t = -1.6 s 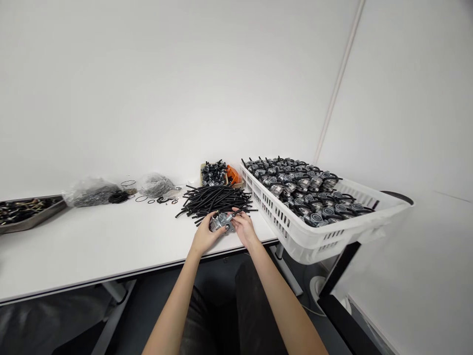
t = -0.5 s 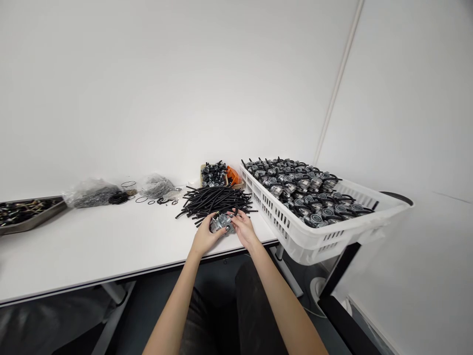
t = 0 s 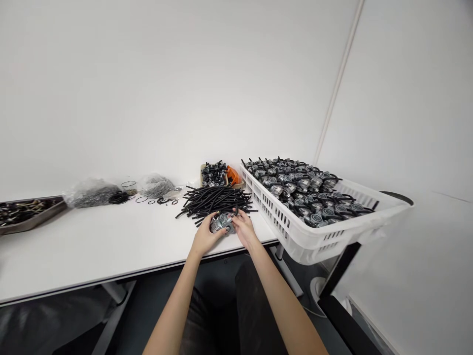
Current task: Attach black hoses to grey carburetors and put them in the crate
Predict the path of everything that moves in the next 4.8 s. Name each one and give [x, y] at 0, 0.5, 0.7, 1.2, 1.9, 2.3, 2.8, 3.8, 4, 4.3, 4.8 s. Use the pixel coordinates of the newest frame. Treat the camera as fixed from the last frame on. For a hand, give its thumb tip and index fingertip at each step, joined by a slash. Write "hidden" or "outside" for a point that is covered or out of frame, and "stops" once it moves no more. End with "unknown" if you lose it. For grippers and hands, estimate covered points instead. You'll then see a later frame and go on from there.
right hand: [231, 217]/[234, 209] [230, 218]/[235, 209] [230, 217]/[236, 211] [230, 216]/[236, 211] [231, 217]/[235, 211] [233, 214]/[234, 210] [233, 216]/[233, 212] [242, 212]/[240, 210] stops

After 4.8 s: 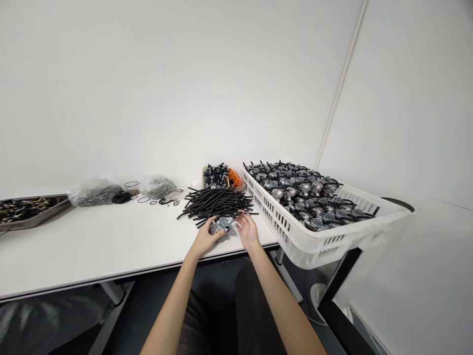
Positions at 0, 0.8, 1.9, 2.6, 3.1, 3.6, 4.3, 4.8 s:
grey metal carburetor: [222, 226] [217, 225] hidden [181, 228] [182, 225] [190, 227] [203, 229] [206, 229]
black rubber hose: hidden hidden hidden hidden hidden [252, 225] [254, 227] [254, 237]
right hand: [245, 214]/[241, 211] [233, 220]/[230, 211] [238, 216]/[237, 211] [220, 219]/[214, 215] [230, 202]/[225, 201] [249, 224]/[249, 220] [249, 225]/[249, 221] [220, 235]/[221, 250]

